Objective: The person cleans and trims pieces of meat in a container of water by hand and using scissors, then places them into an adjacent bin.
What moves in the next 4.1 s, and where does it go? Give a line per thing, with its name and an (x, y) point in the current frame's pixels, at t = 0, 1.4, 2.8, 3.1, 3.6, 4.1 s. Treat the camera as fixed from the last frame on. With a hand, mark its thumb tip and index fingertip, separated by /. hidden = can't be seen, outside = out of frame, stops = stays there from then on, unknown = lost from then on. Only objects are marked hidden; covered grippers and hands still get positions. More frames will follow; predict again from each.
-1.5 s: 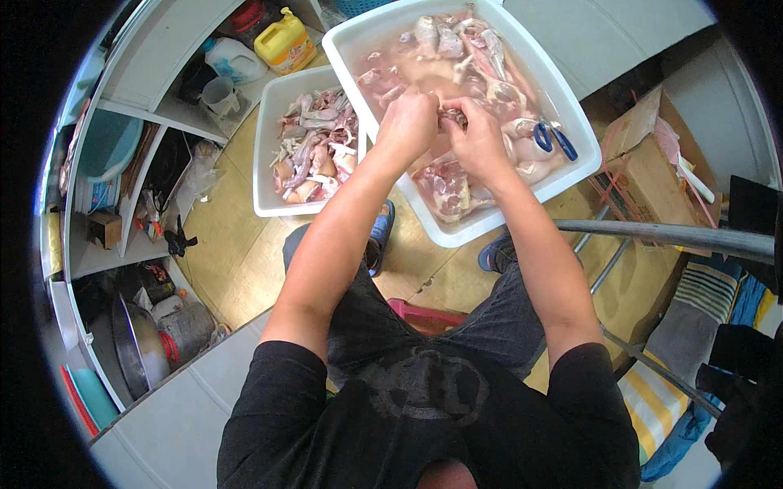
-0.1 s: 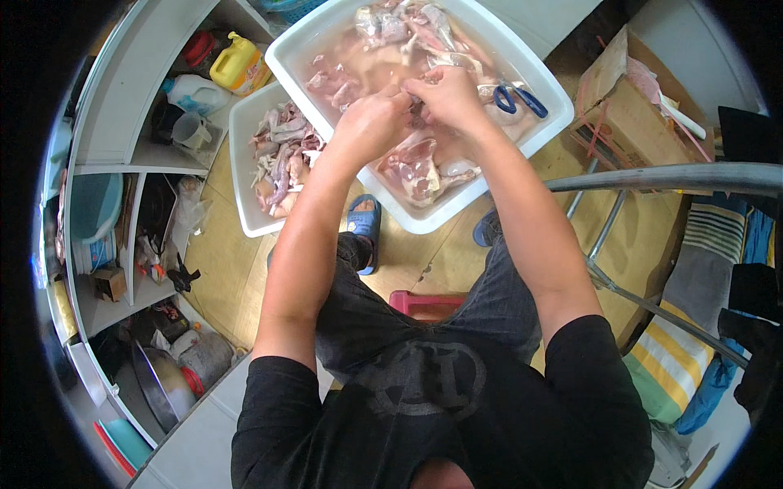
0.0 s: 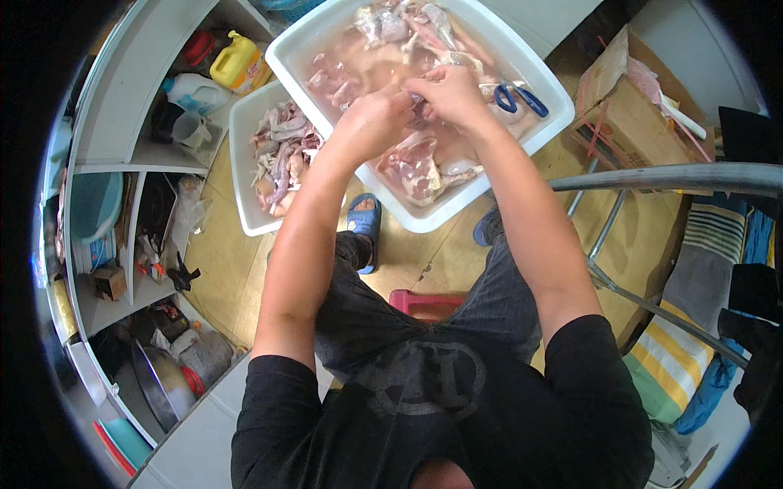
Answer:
blue-handled scissors: (514, 95) (514, 95) (514, 95) (514, 95) (508, 90) (454, 112)
long raw poultry neck: (417, 108) (407, 85) (397, 105) (400, 109) (404, 114) (391, 109)
left hand: (408, 115)/(403, 109) (393, 78)/(381, 83) (391, 95)/(392, 89) (390, 103)/(389, 102) (392, 109)/(392, 109) (380, 103)/(382, 102)
right hand: (408, 83)/(417, 89) (415, 76)/(419, 69) (406, 103)/(408, 97) (460, 78)/(470, 70) (517, 94)/(519, 83) (477, 129)/(474, 104)

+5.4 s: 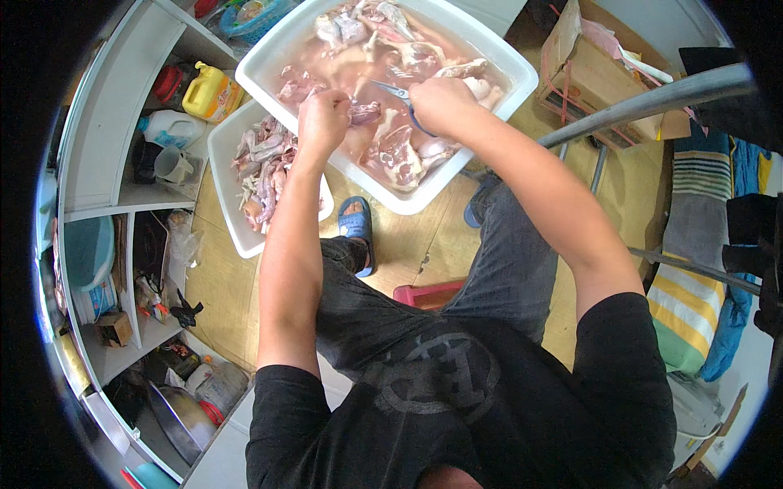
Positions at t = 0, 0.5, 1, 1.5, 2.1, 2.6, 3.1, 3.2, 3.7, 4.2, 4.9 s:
blue-handled scissors: (407, 98) (400, 102) (377, 105) (380, 101) (385, 106) (420, 76) (417, 61) (420, 60) (410, 59) (414, 76) (413, 79)
long raw poultry neck: (363, 114) (347, 114) (341, 120) (352, 109) (351, 108) (370, 125) (389, 89) (391, 78) (395, 74) (393, 94) (396, 97)
left hand: (347, 103)/(348, 100) (338, 100)/(337, 96) (334, 98)/(332, 98) (350, 88)/(348, 88) (352, 80)/(353, 80) (348, 116)/(358, 104) (381, 103)/(389, 83) (378, 86)/(388, 70) (388, 76)/(386, 63) (375, 84)/(371, 84) (391, 87)/(385, 89)
right hand: (423, 111)/(424, 104) (421, 110)/(412, 92) (399, 113)/(376, 93) (400, 106)/(386, 88) (409, 115)/(399, 96) (419, 91)/(433, 83) (406, 72)/(411, 60) (402, 69)/(406, 55) (395, 71)/(398, 62) (405, 89)/(408, 85) (411, 94)/(420, 85)

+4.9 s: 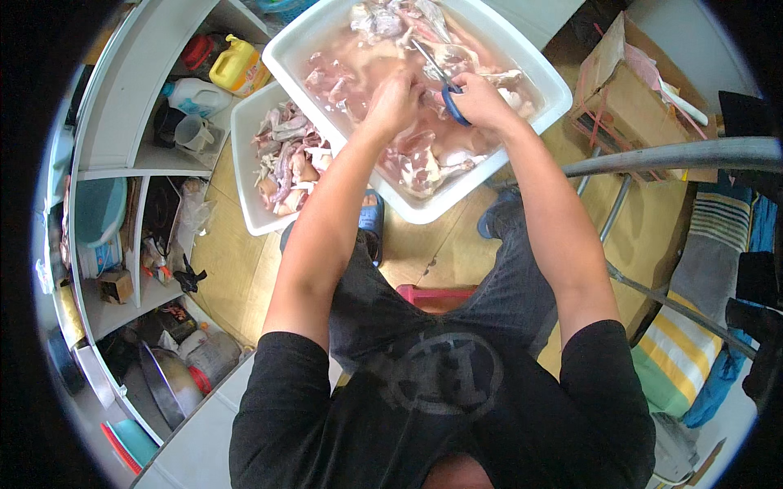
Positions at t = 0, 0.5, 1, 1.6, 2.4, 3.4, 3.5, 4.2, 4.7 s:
blue-handled scissors: (444, 82) (467, 88) (452, 91) (473, 75) (480, 82) stops
long raw poultry neck: (425, 98) (377, 117) (382, 116) (365, 128) (427, 87) (435, 82) (435, 82) (427, 76) (425, 82)
left hand: (420, 87)/(414, 88) (395, 69)/(393, 72) (404, 69)/(401, 69) (400, 107)/(390, 97) (421, 92)/(424, 71) (423, 77)/(418, 72) (422, 78)/(416, 72) (404, 70)/(407, 70) (400, 64)/(413, 83)
right hand: (440, 98)/(451, 89) (474, 102)/(480, 87) (447, 103)/(454, 84) (483, 88)/(481, 80) (428, 99)/(416, 80) (430, 90)/(429, 76) (429, 89)/(430, 75) (424, 90)/(429, 69) (425, 94)/(429, 70)

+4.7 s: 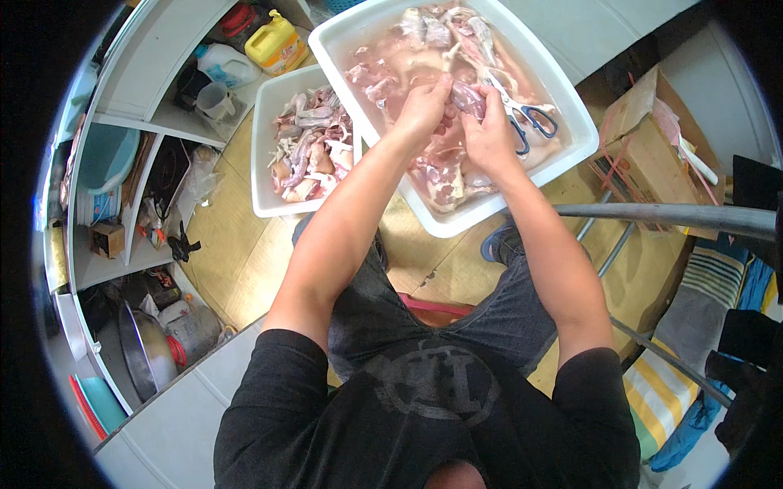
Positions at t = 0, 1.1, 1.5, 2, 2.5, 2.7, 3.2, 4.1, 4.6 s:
blue-handled scissors: (522, 115) (522, 115) (522, 115) (511, 105) (517, 126) (522, 147) (480, 147) (518, 108) (526, 112)
long raw poultry neck: (467, 100) (445, 142) (450, 149) (455, 151) (456, 151) (455, 152) (457, 157) (423, 138) (450, 110)
left hand: (447, 78)/(455, 98) (434, 138)/(446, 131) (434, 145)/(435, 139) (435, 132)/(432, 131) (439, 126)/(433, 126) (437, 127)/(432, 126) (439, 128)/(433, 128) (423, 141)/(429, 130) (443, 115)/(448, 92)
right hand: (466, 112)/(474, 90) (448, 152)/(455, 149) (463, 150)/(471, 150) (511, 119)/(524, 108) (519, 142)/(520, 117) (524, 163)/(522, 131) (488, 157)/(482, 130) (523, 119)/(528, 107) (461, 128)/(461, 110)

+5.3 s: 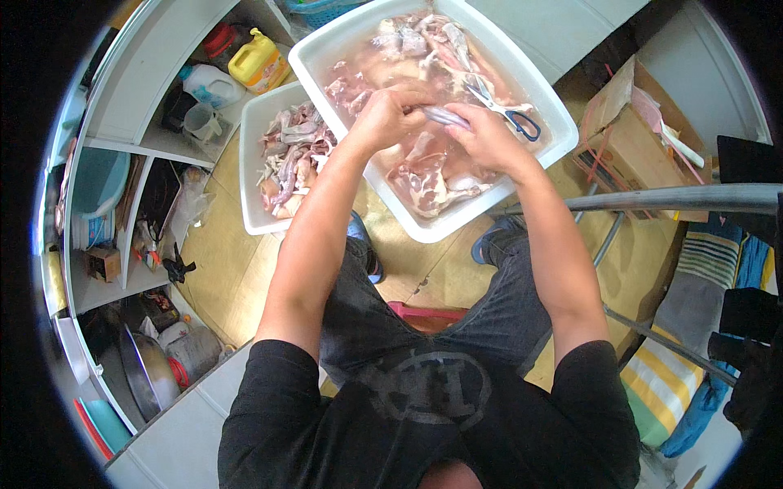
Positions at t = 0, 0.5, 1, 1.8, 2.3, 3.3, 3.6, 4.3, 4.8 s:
long raw poultry neck: (445, 117) (449, 111) (435, 103) (464, 127) (456, 133) (441, 100) (439, 99) (449, 97) (440, 101)
left hand: (426, 115)/(432, 100) (416, 101)/(429, 87) (438, 91)/(427, 101) (420, 86)/(424, 98) (418, 80)/(418, 83) (423, 95)/(413, 95) (410, 85)/(405, 88) (423, 93)/(415, 94) (387, 72)/(389, 73)
right hand: (451, 128)/(443, 112) (456, 127)/(452, 113) (435, 123)/(439, 110) (469, 103)/(441, 112) (455, 106)/(432, 121) (437, 110)/(437, 89) (435, 103)/(433, 89) (444, 105)/(445, 94) (435, 107)/(438, 90)

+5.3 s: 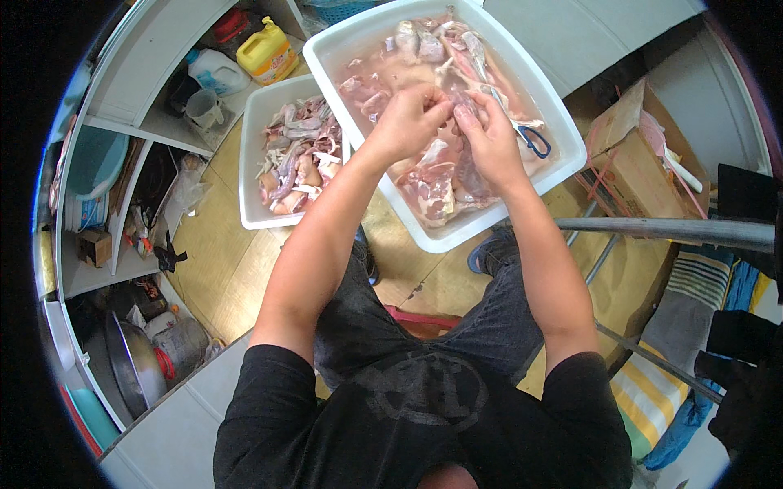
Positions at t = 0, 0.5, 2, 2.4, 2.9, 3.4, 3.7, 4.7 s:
long raw poultry neck: (466, 122) (458, 115) (435, 142) (437, 143) (428, 137) (432, 140) (425, 137) (440, 142)
left hand: (451, 107)/(445, 108) (425, 90)/(417, 92) (449, 133)/(460, 107) (453, 135)/(466, 111) (441, 125)/(455, 104) (445, 126)/(457, 106) (434, 117)/(454, 97) (447, 90)/(458, 99)
right hand: (462, 111)/(461, 100) (457, 109)/(456, 96) (471, 100)/(475, 105) (463, 100)/(470, 107) (479, 103)/(477, 90) (480, 98)/(481, 95) (484, 95)/(485, 94) (461, 101)/(467, 104)

